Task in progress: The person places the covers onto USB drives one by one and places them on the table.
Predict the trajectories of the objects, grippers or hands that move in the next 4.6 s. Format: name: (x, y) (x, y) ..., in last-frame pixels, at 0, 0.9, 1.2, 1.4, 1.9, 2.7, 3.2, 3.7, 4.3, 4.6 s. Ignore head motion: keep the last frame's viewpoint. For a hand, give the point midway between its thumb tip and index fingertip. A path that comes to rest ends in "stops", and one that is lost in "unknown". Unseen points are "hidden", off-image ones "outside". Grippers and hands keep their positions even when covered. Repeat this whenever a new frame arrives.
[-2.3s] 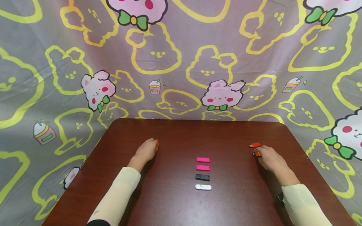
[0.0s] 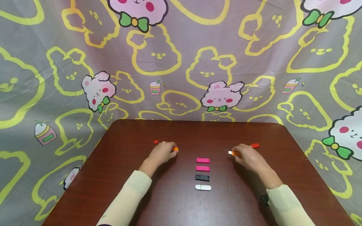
orange USB cap: (176, 149) (184, 150) (185, 151) (187, 151) (190, 152) (194, 152) (196, 154) (198, 154) stops
orange USB drive: (235, 153) (227, 153) (224, 153) (223, 153) (220, 153) (214, 154) (212, 154) (210, 155) stops
left hand: (176, 151) (184, 152) (186, 153) (187, 153) (190, 153) (195, 154) (196, 155) (198, 156) stops
right hand: (235, 155) (227, 155) (224, 155) (223, 155) (220, 155) (213, 156) (211, 157) (209, 158) stops

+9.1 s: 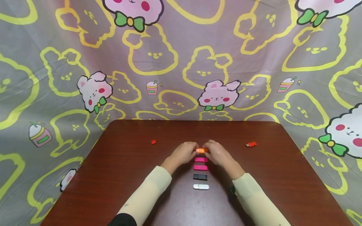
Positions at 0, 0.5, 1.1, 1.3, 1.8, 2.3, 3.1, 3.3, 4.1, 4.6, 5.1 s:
left hand: (198, 151) (197, 152) (197, 152) (195, 152) (183, 147) (175, 147) (164, 143) (162, 143) (156, 143) stops
right hand: (204, 152) (204, 152) (204, 153) (204, 152) (218, 147) (228, 147) (242, 147) (243, 147) (250, 146) stops

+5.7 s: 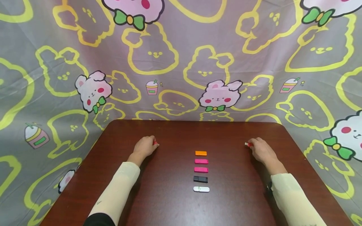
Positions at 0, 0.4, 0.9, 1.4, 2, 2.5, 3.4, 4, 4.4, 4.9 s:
red USB cap: (154, 143) (161, 142) (169, 143) (176, 143) (181, 144) (188, 144) (195, 147) (198, 148) stops
red USB drive: (250, 144) (242, 144) (233, 145) (227, 145) (222, 146) (215, 146) (207, 148) (205, 149) stops
left hand: (156, 145) (163, 145) (171, 145) (177, 145) (183, 146) (189, 147) (196, 149) (199, 150) stops
right hand: (250, 146) (242, 146) (234, 146) (227, 146) (223, 146) (215, 147) (207, 149) (205, 150) stops

